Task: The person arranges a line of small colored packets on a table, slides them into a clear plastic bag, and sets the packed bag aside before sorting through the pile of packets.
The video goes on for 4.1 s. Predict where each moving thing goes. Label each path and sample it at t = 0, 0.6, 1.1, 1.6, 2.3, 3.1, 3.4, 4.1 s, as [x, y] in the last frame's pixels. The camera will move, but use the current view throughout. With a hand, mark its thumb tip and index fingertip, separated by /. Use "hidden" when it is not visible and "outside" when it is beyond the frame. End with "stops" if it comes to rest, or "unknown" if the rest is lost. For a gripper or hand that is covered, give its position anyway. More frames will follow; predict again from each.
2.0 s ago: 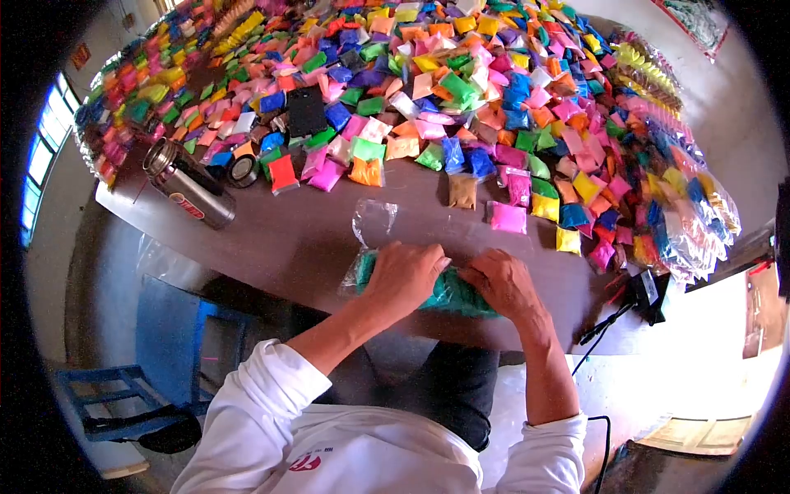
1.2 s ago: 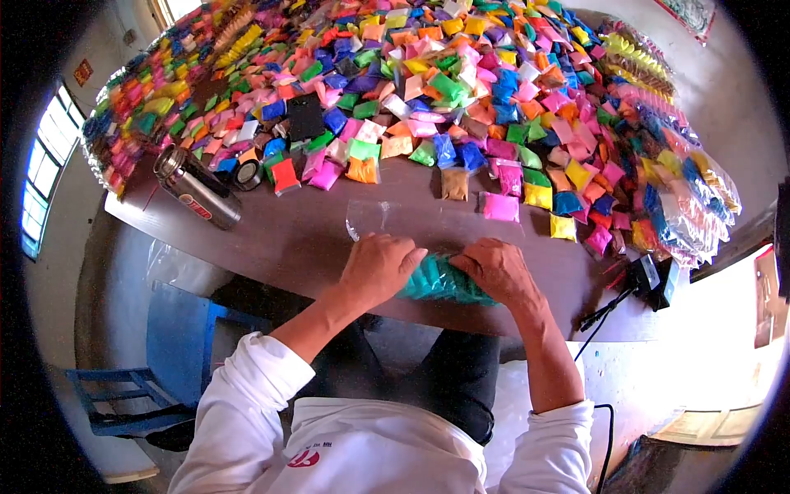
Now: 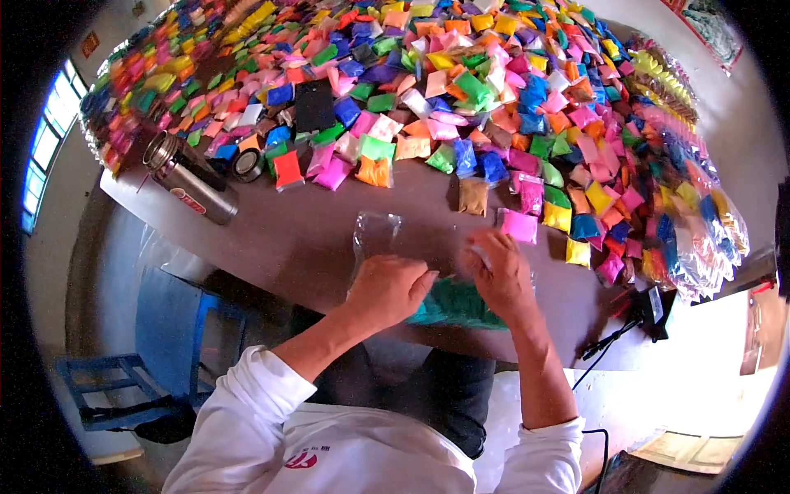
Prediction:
left hand: [434, 277]/[414, 282] [431, 281]/[419, 280] [421, 291]/[419, 286] [372, 270]/[368, 264] [334, 232]/[349, 255] [352, 285]/[341, 303] [356, 290]/[345, 301] [354, 292]/[345, 300]
right hand: [463, 258]/[464, 244] [445, 263]/[455, 260] [448, 292]/[454, 286] [454, 292]/[451, 286] [449, 305]/[441, 291] [450, 303]/[450, 295] [498, 312]/[506, 301] [532, 284]/[534, 293]

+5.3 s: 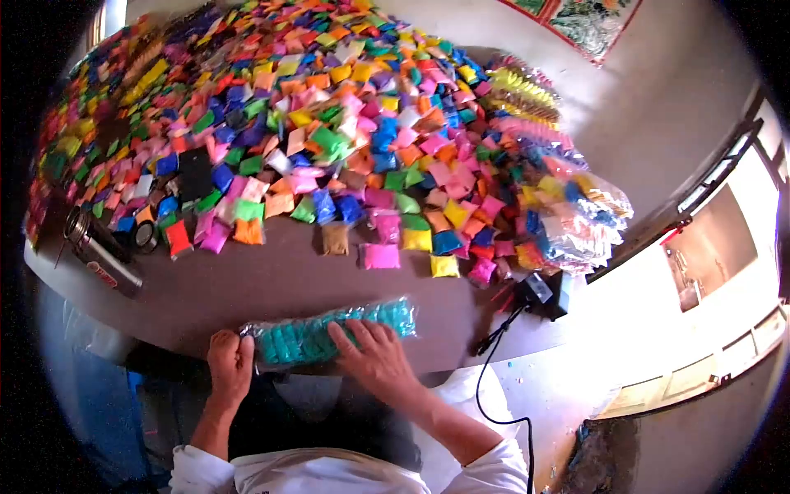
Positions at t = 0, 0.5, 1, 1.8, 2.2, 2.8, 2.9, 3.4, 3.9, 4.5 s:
clear bag of teal packets: [328, 333] [332, 308] [527, 151] [604, 161] [588, 162] [576, 163] [577, 161] [574, 165] [574, 169] [587, 167]
left hand: [248, 338]/[238, 352] [217, 306]/[221, 329] [240, 315]/[236, 324] [235, 325]/[233, 320] [224, 334]/[221, 341] [219, 339]/[212, 328] [215, 338]/[210, 334] [227, 326]/[223, 332] [215, 337]/[213, 348] [237, 328]/[231, 337]
right hand: [346, 358]/[334, 326] [358, 323]/[355, 303] [550, 151]/[537, 144] [625, 163]/[621, 160] [609, 155]/[605, 155] [598, 164]/[603, 162] [599, 164]/[604, 161] [606, 164]/[610, 168] [605, 162]/[605, 165] [541, 126]/[536, 123]

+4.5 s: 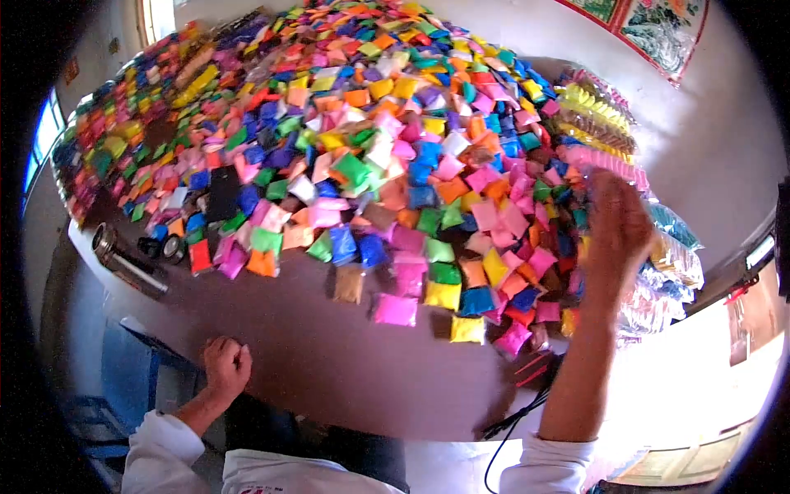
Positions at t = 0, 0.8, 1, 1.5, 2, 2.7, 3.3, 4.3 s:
bright pink packet: [396, 310] [396, 310] [396, 310] [377, 318] [368, 326] [368, 326] [368, 326] hidden
yellow packet: [468, 330] [468, 330] [468, 330] [439, 318] [443, 317] [443, 317] [443, 317] hidden
blue packet: [476, 300] [476, 300] [476, 300] [443, 276] [422, 270] stops
right hand: [604, 182]/[598, 175] [475, 323]/[514, 322] [525, 307]/[560, 316] [468, 227]/[500, 224] [530, 218]/[531, 217] [550, 209]/[542, 208] [419, 165]/[442, 143] [399, 263]/[437, 221]

